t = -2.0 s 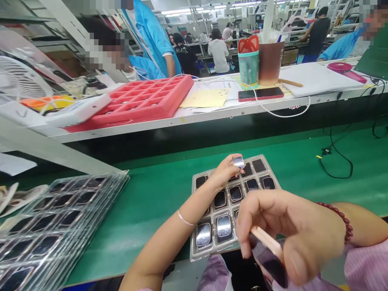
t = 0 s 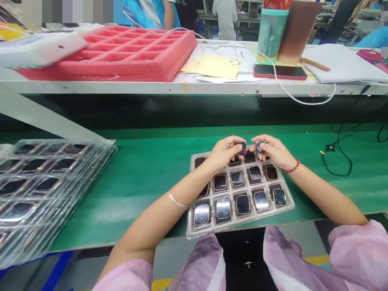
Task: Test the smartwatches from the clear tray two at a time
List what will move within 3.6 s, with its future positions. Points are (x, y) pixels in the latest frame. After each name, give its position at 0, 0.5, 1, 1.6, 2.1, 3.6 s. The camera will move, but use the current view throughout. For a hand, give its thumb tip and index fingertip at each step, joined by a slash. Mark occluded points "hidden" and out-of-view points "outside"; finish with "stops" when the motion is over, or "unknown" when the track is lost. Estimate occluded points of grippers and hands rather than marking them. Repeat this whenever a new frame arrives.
rose-gold smartwatch: (241, 148) (235, 148) (237, 145) (241, 149) (242, 150) (251, 154)
rose-gold smartwatch: (260, 147) (255, 149) (253, 148) (253, 150) (251, 152) (264, 152)
left hand: (245, 146)/(246, 142) (240, 153)/(241, 145) (240, 148)/(241, 137) (244, 152)/(243, 139) (245, 152)/(243, 141) (253, 152)/(255, 152)
right hand: (255, 146)/(251, 141) (253, 155)/(246, 144) (253, 152)/(246, 139) (253, 155)/(247, 145) (252, 156)/(245, 148) (264, 151)/(261, 148)

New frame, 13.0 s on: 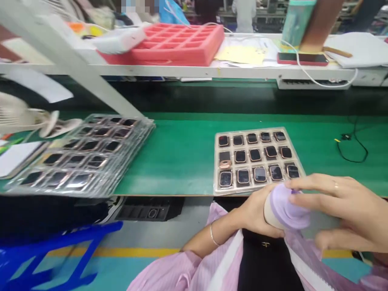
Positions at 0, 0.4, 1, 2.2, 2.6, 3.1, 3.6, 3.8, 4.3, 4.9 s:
cream cup with purple lid: (284, 209) (290, 207) (294, 235) (290, 237) (292, 242) (292, 241) (294, 242) (294, 243) (294, 245) (294, 248)
purple straw cap: (295, 203) (304, 201) (340, 158) (329, 163) (328, 163) (328, 162) (329, 162) (329, 162) (332, 162) (328, 164)
right hand: (306, 228)/(291, 206) (305, 221)/(297, 212) (344, 157)/(343, 160) (329, 166)/(332, 164) (328, 165)/(329, 162) (328, 167)/(333, 161) (331, 166)/(334, 161) (331, 166)/(334, 161) (333, 166)/(334, 162) (329, 167)/(331, 163)

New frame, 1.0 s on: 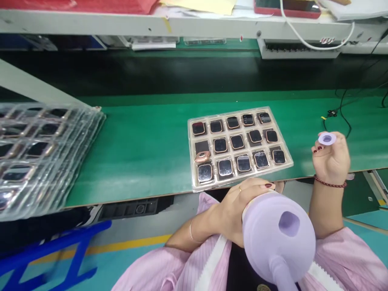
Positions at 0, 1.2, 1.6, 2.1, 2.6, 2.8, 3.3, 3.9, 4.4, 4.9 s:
cream cup with purple lid: (277, 234) (272, 239) (275, 240) stops
purple straw cap: (327, 139) (315, 144) (313, 144) (314, 144) (315, 143) (315, 144) (317, 143) (313, 145) (311, 146) (309, 148)
left hand: (262, 253)/(267, 190) (252, 211)/(264, 192) (250, 201)/(262, 195) (254, 208)/(265, 192) (250, 199)/(267, 194) (251, 198)/(266, 194) (253, 196)/(265, 195) (258, 210)/(267, 194) (252, 200)/(266, 195) (252, 196)/(267, 195)
right hand: (331, 138)/(329, 141) (314, 147)/(318, 144) (313, 146)/(314, 143) (314, 148)/(319, 142) (316, 148)/(319, 142) (316, 148)/(319, 142) (319, 147)/(319, 143) (315, 149)/(317, 144) (313, 151)/(316, 145) (309, 152)/(314, 146)

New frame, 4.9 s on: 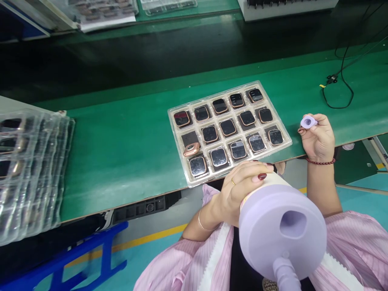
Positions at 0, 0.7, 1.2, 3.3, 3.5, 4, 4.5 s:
cream cup with purple lid: (281, 227) (281, 228) (281, 229) (285, 160) (290, 161) (289, 172) (307, 181)
purple straw cap: (308, 122) (308, 123) (309, 121) (359, 107) hidden (331, 158) (359, 183)
left hand: (249, 184)/(266, 180) (249, 189)/(261, 181) (259, 202)/(267, 180) (293, 207)/(285, 141) (299, 202)/(292, 147) (299, 208)/(298, 144) (314, 213)/(312, 157)
right hand: (309, 127)/(314, 119) (309, 128)/(314, 120) (310, 126)/(314, 119) (378, 106)/(358, 97) unknown

